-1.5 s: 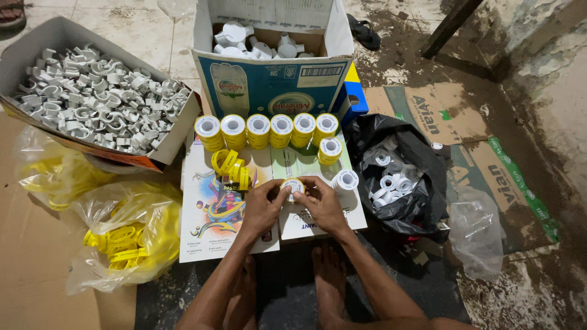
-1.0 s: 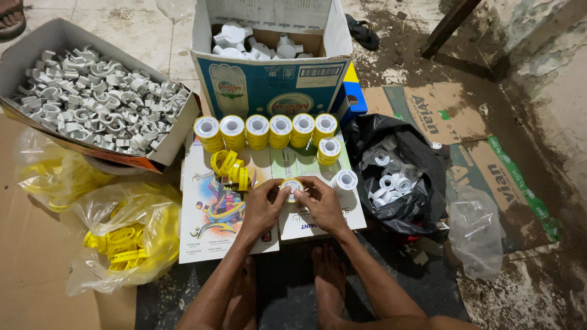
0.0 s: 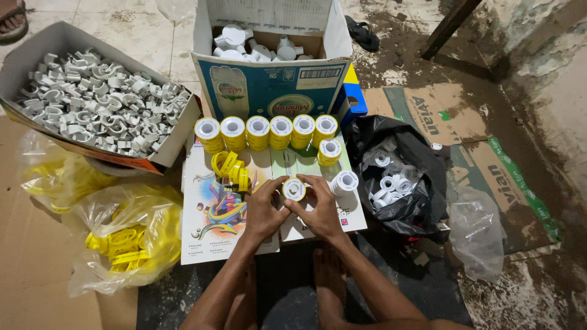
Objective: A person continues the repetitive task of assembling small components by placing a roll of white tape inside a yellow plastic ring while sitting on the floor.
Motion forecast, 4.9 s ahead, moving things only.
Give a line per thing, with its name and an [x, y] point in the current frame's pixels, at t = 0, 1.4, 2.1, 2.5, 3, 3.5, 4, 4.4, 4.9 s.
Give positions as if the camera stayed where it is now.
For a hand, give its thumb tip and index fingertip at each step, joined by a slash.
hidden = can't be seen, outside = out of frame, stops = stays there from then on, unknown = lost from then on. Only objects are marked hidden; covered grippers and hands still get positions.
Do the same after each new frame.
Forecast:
white tape roll in yellow ring: [293, 190] [331, 145] stops
yellow plastic ring: [243, 180] [243, 180] [243, 180] [243, 180] [243, 179] [269, 180] [286, 184] [289, 187] [302, 190]
left hand: [290, 202]/[287, 176] [289, 194]/[288, 187] [289, 195]/[288, 188] [287, 190]/[286, 189] [250, 188]/[230, 183] [272, 195]/[267, 186] [291, 194]/[280, 192] [298, 199]/[283, 173] [307, 204]/[301, 175]
right hand: [287, 201]/[299, 174] [314, 154]/[343, 121] [318, 155]/[342, 122] [302, 178]/[306, 167] [291, 190]/[292, 187] [290, 193]/[294, 179] [301, 190]/[297, 169] [322, 186]/[328, 168] [334, 189]/[357, 170]

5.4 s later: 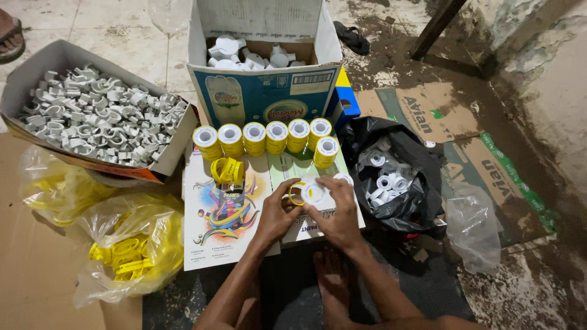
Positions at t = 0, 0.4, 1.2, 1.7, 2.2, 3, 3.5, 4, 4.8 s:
white tape roll: [313, 192] [305, 193] [299, 196] [300, 195] [298, 189] [297, 187] [297, 188] [296, 187] [294, 191]
left hand: [305, 209]/[300, 178] [302, 211]/[303, 178] [295, 200]/[299, 181] [294, 198]/[298, 179] [292, 194]/[291, 172] [292, 193]/[289, 172] [292, 194]/[289, 173] [299, 201]/[293, 173] [302, 199]/[293, 178]
right hand: [305, 206]/[316, 179] [298, 206]/[307, 180] [306, 195]/[302, 181] [306, 197]/[306, 180] [298, 206]/[310, 178] [299, 203]/[311, 177] [301, 201]/[307, 179] stops

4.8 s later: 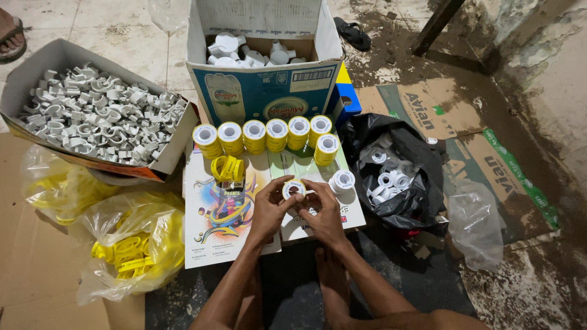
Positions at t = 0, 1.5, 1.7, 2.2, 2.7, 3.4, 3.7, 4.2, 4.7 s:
yellow plastic ring: [293, 190] [294, 193] [295, 182] [301, 166] stops
white tape roll: [293, 190] [294, 192] [295, 181] [301, 165] [301, 163] stops
yellow plastic ring: hidden hidden hidden [239, 170] [239, 170] [239, 170] [239, 170] [239, 170] [251, 173]
left hand: [302, 197]/[293, 177] [307, 202]/[294, 178] [305, 188]/[294, 164] [302, 176]/[305, 163] [302, 175]/[306, 163] [302, 170]/[300, 163] [286, 180]/[284, 176] [230, 176]/[219, 166] [256, 185]/[254, 186]
right hand: [296, 203]/[303, 180] [298, 206]/[305, 183] [303, 205]/[312, 178] [303, 203]/[311, 185] [303, 203]/[307, 187] [304, 203]/[307, 187] [303, 200]/[304, 191] [304, 200]/[301, 194] [300, 200]/[301, 194]

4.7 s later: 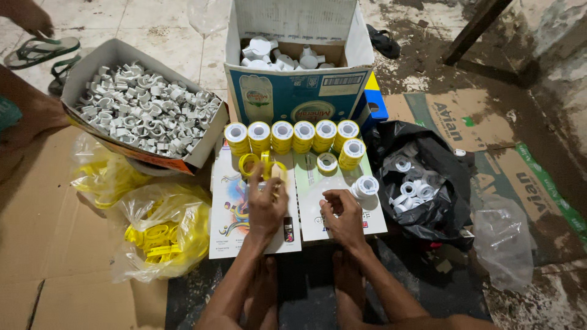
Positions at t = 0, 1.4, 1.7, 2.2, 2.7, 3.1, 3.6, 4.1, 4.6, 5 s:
yellow plastic ring: [277, 172] [308, 194] [307, 194] [310, 194] [306, 191] [309, 194] [309, 193] [309, 188] [328, 162] [328, 162]
white tape roll: [368, 185] [308, 192] [307, 192] [310, 193] [306, 190] [309, 194] [309, 196] [309, 188] [328, 161] [328, 160]
left hand: [282, 184]/[280, 185] [305, 206]/[305, 180] [305, 207]/[305, 181] [304, 208]/[305, 181] [310, 205]/[305, 176] [305, 197]/[303, 179] [304, 196]/[305, 182] [313, 199]/[302, 177] [330, 174]/[318, 154] [330, 174]/[317, 154]
right hand: [324, 202]/[325, 196] [300, 203]/[307, 177] [301, 204]/[307, 178] [304, 204]/[309, 179] [311, 190]/[314, 172] [313, 191]/[313, 178] [312, 193]/[311, 181] [323, 183]/[320, 181] [329, 188]/[324, 196] [327, 190]/[323, 196]

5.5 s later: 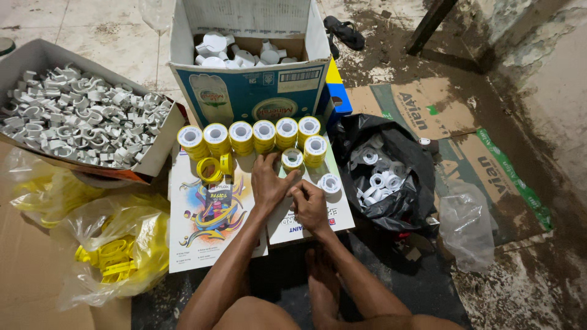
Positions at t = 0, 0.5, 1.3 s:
yellow plastic ring: [227, 164] [227, 164] [272, 190]
left hand: [296, 175]/[279, 153] [236, 171]/[217, 166] [271, 194]/[268, 192]
right hand: [292, 189]/[288, 197] [292, 189]/[288, 196] [320, 191]/[334, 176]

